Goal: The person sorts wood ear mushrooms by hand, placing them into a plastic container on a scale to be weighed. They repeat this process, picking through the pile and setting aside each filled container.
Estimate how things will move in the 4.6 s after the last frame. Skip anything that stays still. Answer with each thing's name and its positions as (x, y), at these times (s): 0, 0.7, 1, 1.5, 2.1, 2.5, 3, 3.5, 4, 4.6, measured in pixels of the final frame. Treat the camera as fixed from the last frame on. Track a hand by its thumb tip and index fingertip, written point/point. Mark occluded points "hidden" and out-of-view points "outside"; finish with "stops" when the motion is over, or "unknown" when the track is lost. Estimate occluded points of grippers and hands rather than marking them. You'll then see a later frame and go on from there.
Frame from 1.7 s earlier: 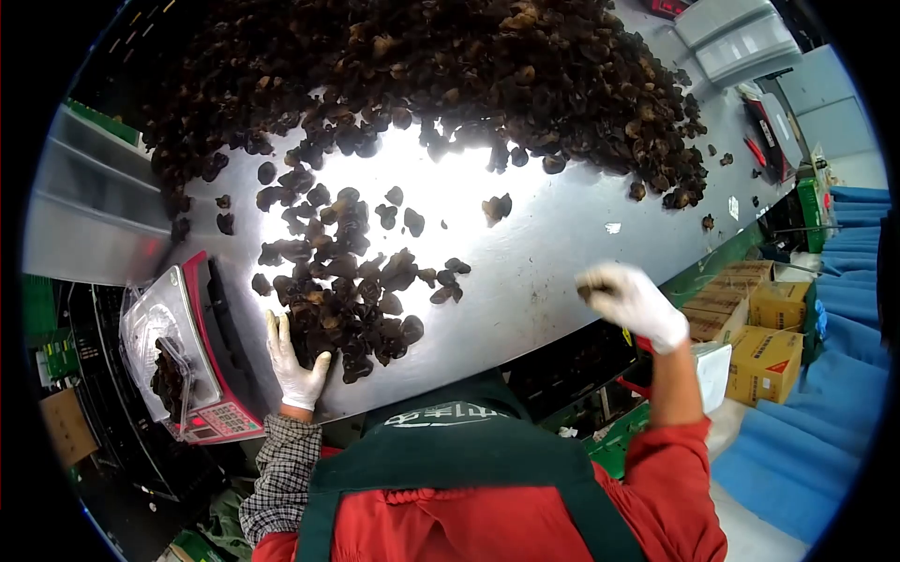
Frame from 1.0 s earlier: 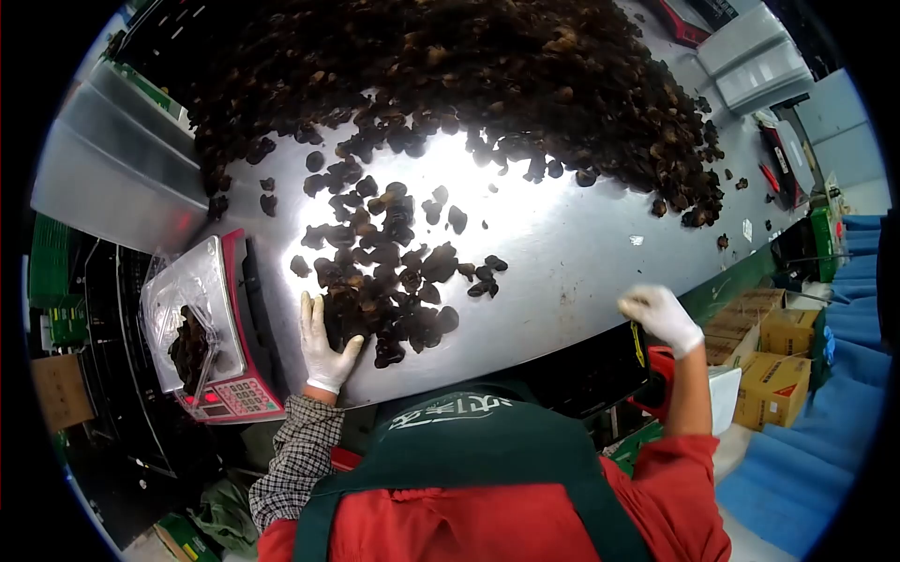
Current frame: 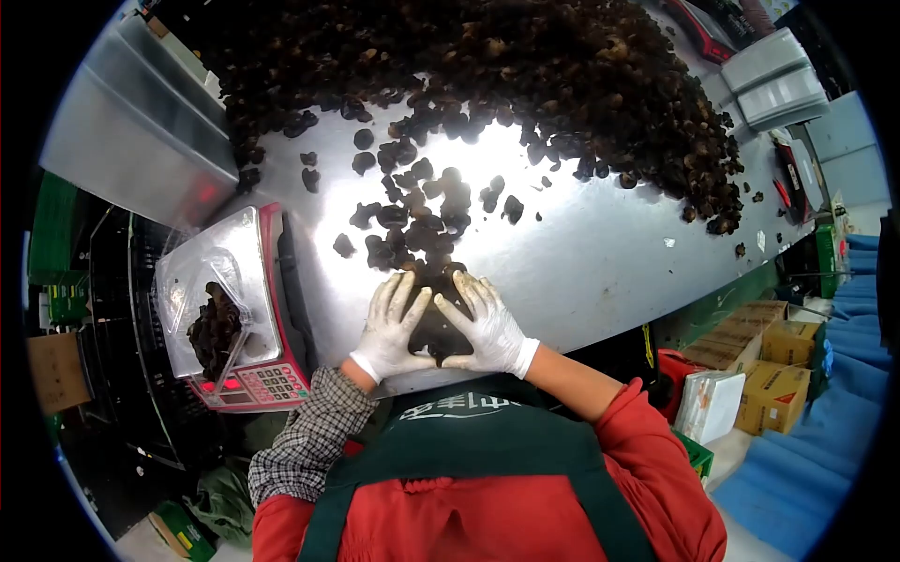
handful of wood ear mushrooms: (436, 316) (265, 279) (208, 316) (216, 328) stops
wood ear mushroom piece: hidden hidden hidden (177, 242) (177, 242) (174, 237) (196, 265) hidden hidden hidden
left hand: (432, 358)/(429, 290) (242, 327)/(209, 275) (203, 355)/(163, 315) (136, 360)/(124, 338) (145, 402)/(136, 391) (166, 395)/(159, 386) (161, 379)/(154, 367) (153, 409)/(145, 399) (159, 425)/(153, 414) (145, 396)/(142, 384)
right hand: (449, 359)/(440, 294) (251, 316)/(206, 265) (195, 334)/(169, 301) (345, 235)/(346, 191) (188, 248)/(184, 235) (181, 250)/(183, 243) (211, 287)/(200, 284) (321, 235)/(314, 212) (193, 272)/(190, 269) (633, 369)/(634, 375)

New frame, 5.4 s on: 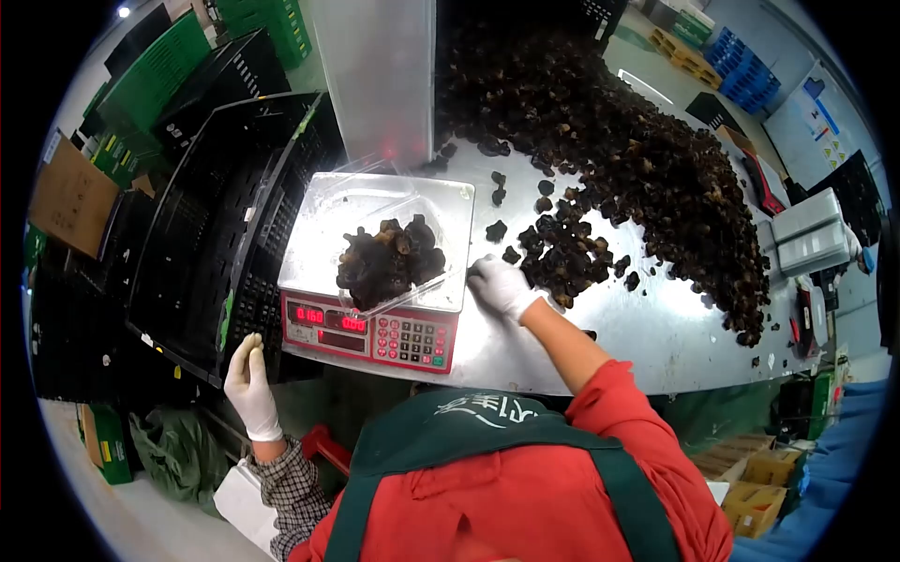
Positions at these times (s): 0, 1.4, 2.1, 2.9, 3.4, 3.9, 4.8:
clear plastic clamshell container: (391, 246) (384, 246) (403, 253) (196, 150) hidden hidden hidden
handful of wood ear mushrooms: (391, 261) (391, 261) (400, 251) (212, 148) hidden hidden hidden
left hand: (253, 350)/(251, 335) (314, 303)/(334, 292) (356, 306)/(353, 299) (197, 174)/(215, 164) (235, 190)/(229, 179) (237, 126)/(228, 130) outside
right hand: (475, 279)/(478, 272) (427, 111)/(397, 135) (461, 267)/(461, 261) (271, 235)/(281, 193) (567, 331)/(562, 335) (532, 340)/(545, 336) (524, 362)/(538, 353)

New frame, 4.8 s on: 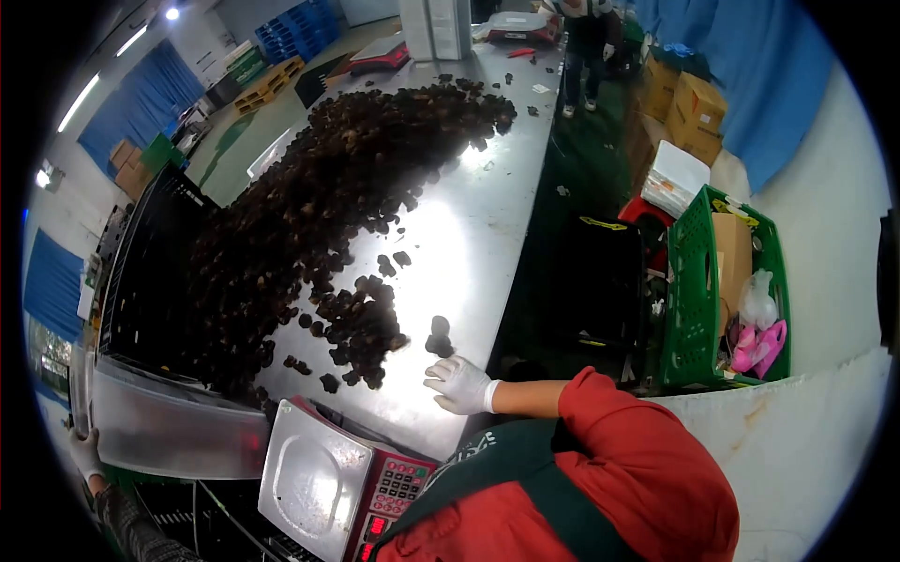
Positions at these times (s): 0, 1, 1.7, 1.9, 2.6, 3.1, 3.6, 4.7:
clear plastic clamshell container: (82, 393) (312, 500) (297, 489) stops
left hand: (83, 424)/(81, 434) (359, 485)/(331, 484) (400, 367)/(351, 366) (400, 365)/(350, 366) (398, 358)/(350, 366) stops
right hand: (440, 397)/(433, 384) (444, 320)/(428, 309) (440, 311)/(421, 295) (428, 272)/(414, 256) (376, 272)/(370, 272) (440, 273)/(428, 244) (401, 273)/(389, 246) (420, 240)/(420, 212)

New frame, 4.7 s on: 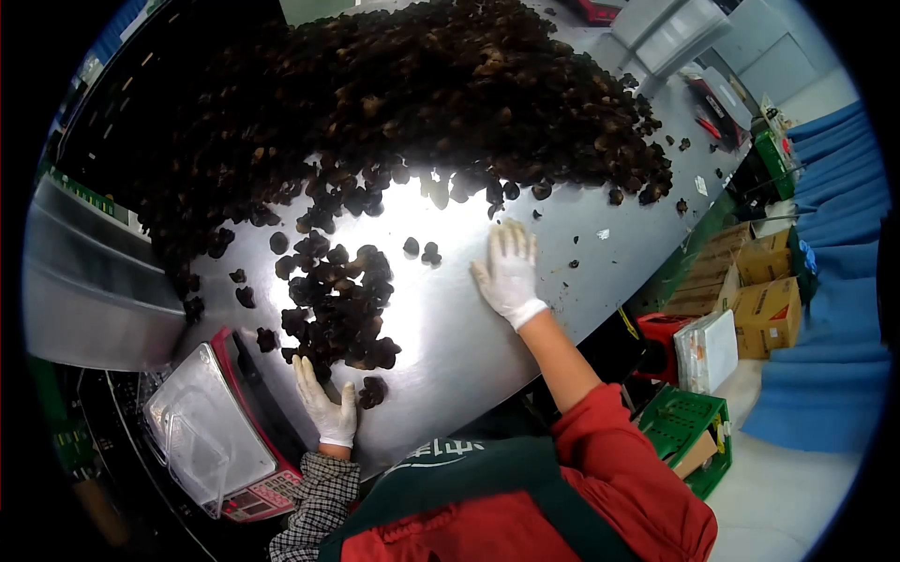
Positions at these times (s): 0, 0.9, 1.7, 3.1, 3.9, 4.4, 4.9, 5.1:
handful of wood ear mushrooms: (337, 306) (337, 306) (337, 306) (332, 333) (326, 349) stops
left hand: (352, 381)/(304, 358) (353, 383)/(303, 359) (350, 380)/(301, 359) (362, 407)/(317, 382) (333, 388)/(276, 380) (332, 388)/(269, 382) stops
right hand: (471, 260)/(497, 225) (595, 266)/(625, 251) (530, 237)/(550, 209) (342, 311)/(323, 282) (230, 305)/(220, 284) (257, 275)/(251, 248) (315, 247)/(307, 228) (313, 272)/(303, 261)

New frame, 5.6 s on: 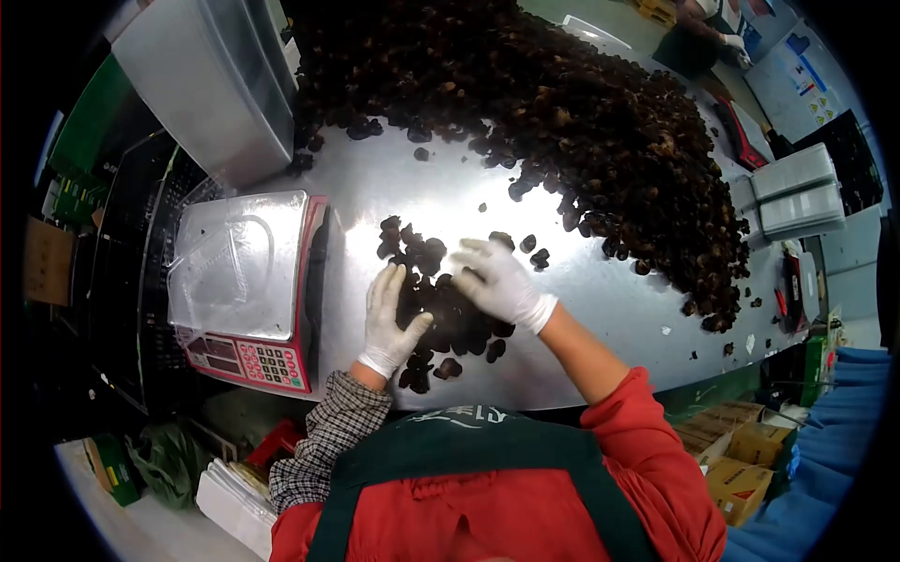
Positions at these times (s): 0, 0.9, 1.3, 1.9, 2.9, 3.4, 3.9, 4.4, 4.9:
handful of wood ear mushrooms: (447, 306) (465, 316) (447, 313) (447, 313) (412, 224) (177, 263) (207, 283) (215, 281) (215, 281)
wood ear mushroom piece: hidden hidden hidden hidden hidden hidden (148, 248) (167, 233) (172, 223)
left hand: (435, 316)/(400, 266) (453, 274)/(446, 239) (392, 318)/(374, 278) (425, 390)/(382, 322) (394, 262)/(400, 222) (176, 294)/(171, 244) (166, 291)/(162, 256) (170, 237)/(170, 214) (176, 230)/(178, 223)
right hand: (461, 273)/(458, 253) (583, 331)/(579, 323) (531, 263)/(530, 261) (520, 385)/(551, 327) (404, 249)/(397, 211) (183, 278)/(168, 245) (188, 267)/(194, 238) (179, 246)/(190, 234) (278, 257)/(286, 230)

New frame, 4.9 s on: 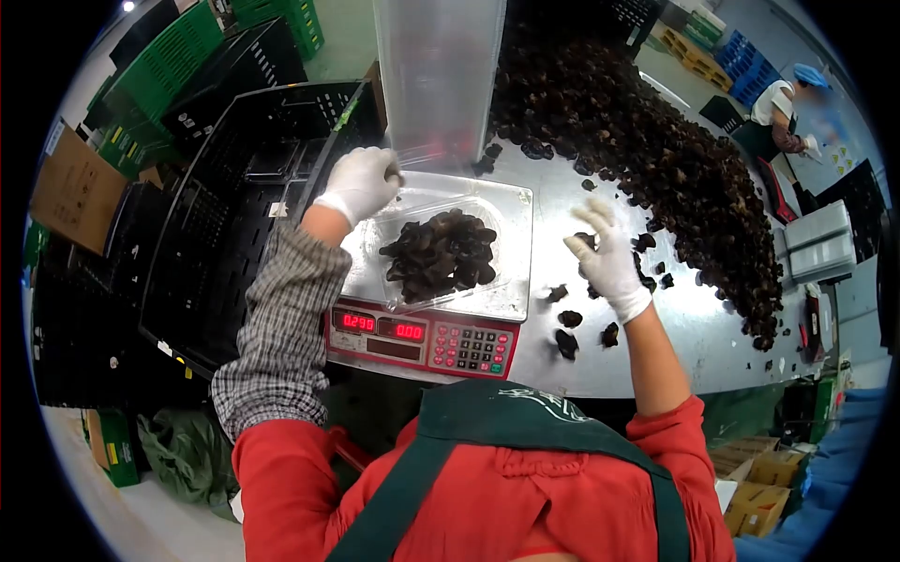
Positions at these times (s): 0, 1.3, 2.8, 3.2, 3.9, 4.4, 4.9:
wood ear mushroom piece: hidden hidden hidden hidden hidden (545, 270) (584, 323)
left hand: (395, 182)/(393, 177) (428, 278)/(428, 269) (447, 263)/(446, 252) (393, 217)/(388, 211) (464, 211)/(451, 208) (537, 264)/(540, 261) (584, 341)/(585, 310)
right hand: (561, 239)/(567, 219) (466, 267)/(463, 263) (484, 254)/(484, 249) (695, 386)/(699, 391) (582, 368)/(582, 357) (579, 325)/(581, 286) (669, 418)/(675, 406)

